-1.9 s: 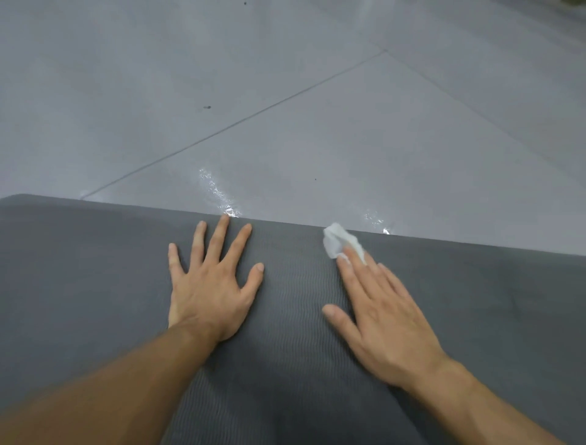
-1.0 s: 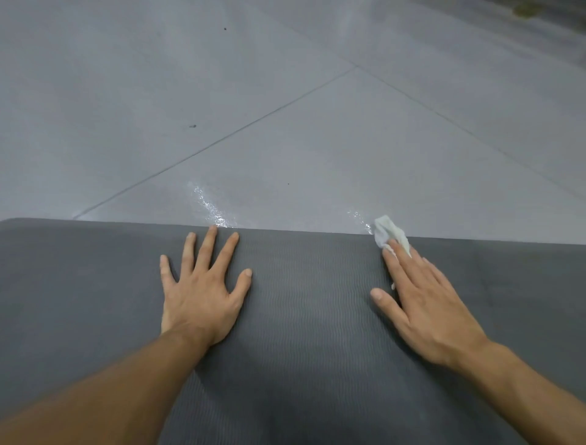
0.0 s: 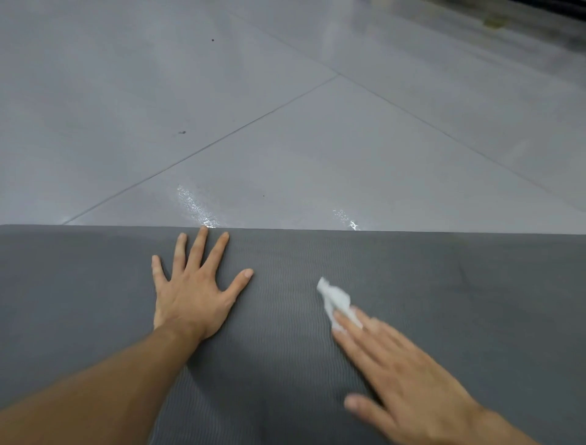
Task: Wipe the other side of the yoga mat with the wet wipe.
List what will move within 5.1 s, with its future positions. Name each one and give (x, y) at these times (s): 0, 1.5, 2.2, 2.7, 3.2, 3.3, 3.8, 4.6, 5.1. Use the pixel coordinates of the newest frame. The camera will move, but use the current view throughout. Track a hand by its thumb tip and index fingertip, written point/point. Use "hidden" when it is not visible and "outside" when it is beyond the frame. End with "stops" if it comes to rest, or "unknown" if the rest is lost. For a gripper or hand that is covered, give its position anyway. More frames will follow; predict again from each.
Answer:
white wet wipe: (337, 302) (401, 380) (475, 370) (562, 428) outside (510, 431) (441, 397) (370, 423) (447, 277)
left hand: (246, 268)/(222, 230) (292, 343)/(263, 298) (294, 386)/(267, 330) (294, 387)/(268, 333) (301, 406)/(282, 346) (302, 407)/(282, 347) (302, 405)/(282, 346) stops
right hand: (345, 392)/(338, 327) outside/(402, 395) outside/(459, 374) outside/(550, 439) outside outside outside/(445, 402) outside/(383, 436) (438, 317)/(446, 274)

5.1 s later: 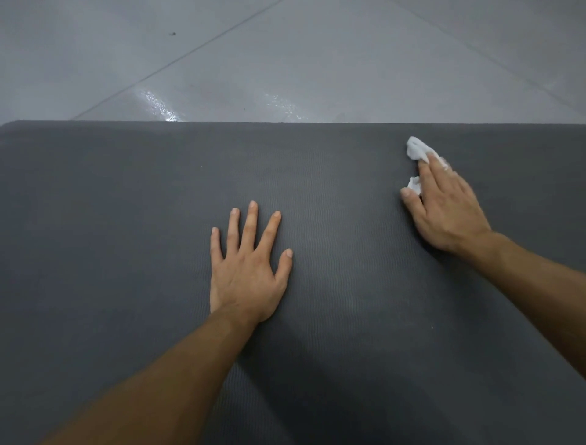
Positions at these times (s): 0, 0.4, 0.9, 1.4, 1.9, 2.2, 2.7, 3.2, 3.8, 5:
white wet wipe: (420, 154) (327, 199) (361, 136) (406, 116) (306, 141) (427, 125) (333, 180) (370, 174) (441, 172) (352, 287)
right hand: (408, 187)/(421, 156) (344, 246)/(338, 204) (351, 173)/(356, 131) (388, 141)/(402, 118) (310, 178)/(302, 140) (412, 154)/(423, 123) (343, 221)/(332, 179) (372, 217)/(366, 170) (430, 198)/(438, 168) (365, 359)/(357, 299)

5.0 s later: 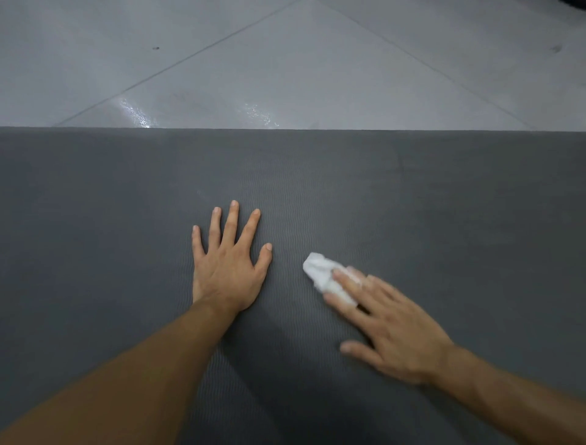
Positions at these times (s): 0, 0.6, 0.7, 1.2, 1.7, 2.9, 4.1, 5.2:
white wet wipe: (327, 275) (310, 331) (305, 347) (383, 249) (401, 223) (214, 333) (208, 199) (287, 240)
left hand: (265, 243)/(252, 207) (266, 243)/(252, 208) (266, 243)/(252, 207) (266, 242)/(251, 208) (264, 243)/(251, 209) (177, 274)/(168, 241) (135, 301)/(134, 265) (216, 281)/(203, 246)
right hand: (340, 340)/(332, 286) (351, 415)/(327, 344) (351, 429)/(323, 363) (398, 319)/(390, 264) (404, 269)/(406, 228) (254, 409)/(227, 347) (218, 241)/(221, 205) (299, 342)/(302, 271)

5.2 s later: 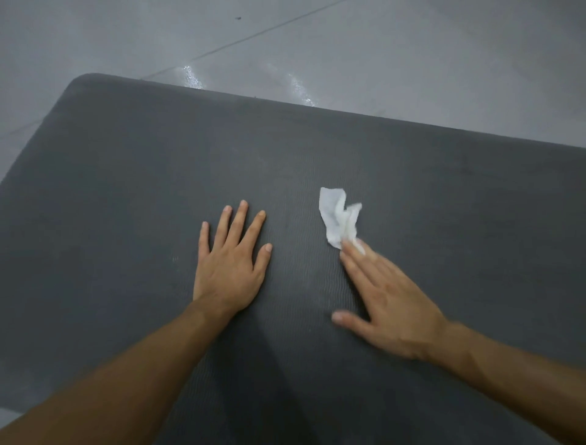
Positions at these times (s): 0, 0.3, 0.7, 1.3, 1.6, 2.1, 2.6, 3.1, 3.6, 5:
white wet wipe: (339, 217) (315, 291) (375, 183) (320, 282) (351, 277) (315, 366) (422, 210) (382, 302) (433, 318) (430, 385)
left hand: (265, 242)/(257, 209) (264, 244)/(256, 211) (264, 244)/(256, 210) (265, 245)/(256, 211) (266, 245)/(258, 211) (264, 245)/(255, 212) (266, 245)/(259, 212) (340, 253)/(334, 218) (400, 260)/(397, 225) (401, 264)/(400, 226)
right hand: (334, 314)/(346, 251) (334, 387)/(319, 330) (366, 232)/(373, 197) (329, 358)/(324, 301) (366, 329)/(359, 275) (351, 440)/(324, 373) (416, 258)/(423, 216) (408, 351)/(398, 302) (435, 402)/(434, 337) outside/(433, 398)

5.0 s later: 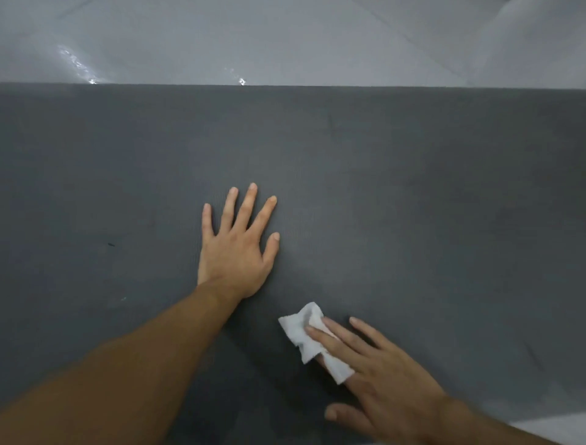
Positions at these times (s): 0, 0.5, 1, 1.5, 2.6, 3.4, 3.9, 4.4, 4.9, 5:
white wet wipe: (313, 337) (425, 218) (363, 296) (373, 315) (310, 424) (308, 424) (449, 383) (296, 406) (475, 320) (541, 307)
left hand: (273, 234)/(267, 196) (273, 254)/(261, 219) (276, 274)/(264, 236) (279, 277)/(268, 240) (293, 300)/(288, 259) (290, 297)/(286, 260) (295, 297)/(287, 258) (292, 296)/(286, 259) (320, 291)/(313, 250) (329, 282)/(321, 244)
right hand: (326, 405)/(319, 347) (393, 259)/(423, 221) (367, 353)/(371, 302) (358, 387)/(366, 327) outside/(338, 434) outside/(321, 426) (480, 433)/(451, 380) outside/(307, 414) (479, 375)/(474, 327) (516, 349)/(523, 309)

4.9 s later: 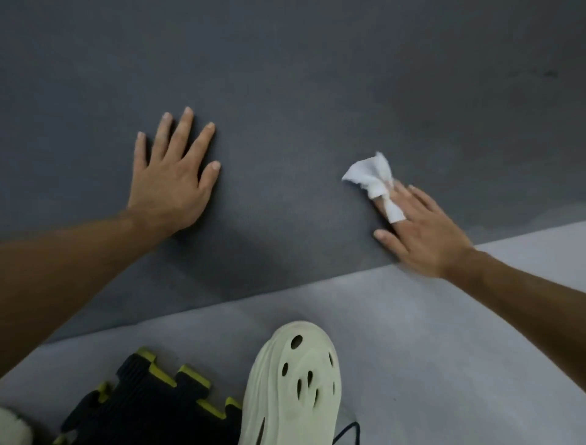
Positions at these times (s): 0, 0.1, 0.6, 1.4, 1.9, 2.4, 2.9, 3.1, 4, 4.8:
white wet wipe: (375, 181) (433, 159) (291, 211) (276, 188) (313, 54) (282, 91) (240, 179) (235, 183) (196, 122) (129, 106)
left hand: (213, 162)/(205, 123) (224, 155)/(214, 117) (222, 155)/(211, 117) (223, 158)/(212, 118) (224, 158)/(214, 119) (222, 158)/(213, 121) (200, 168)/(194, 131) (174, 177)/(163, 138) (106, 187)/(92, 149) (79, 190)/(57, 153)
right hand: (375, 227)/(377, 191) (409, 201)/(422, 169) (303, 263)/(299, 219) (291, 240)/(283, 199) (294, 112)/(310, 71) (292, 140)/(285, 93) (254, 239)/(249, 192) (255, 231)/(248, 189) (214, 172)/(204, 122) (154, 157)/(144, 110)

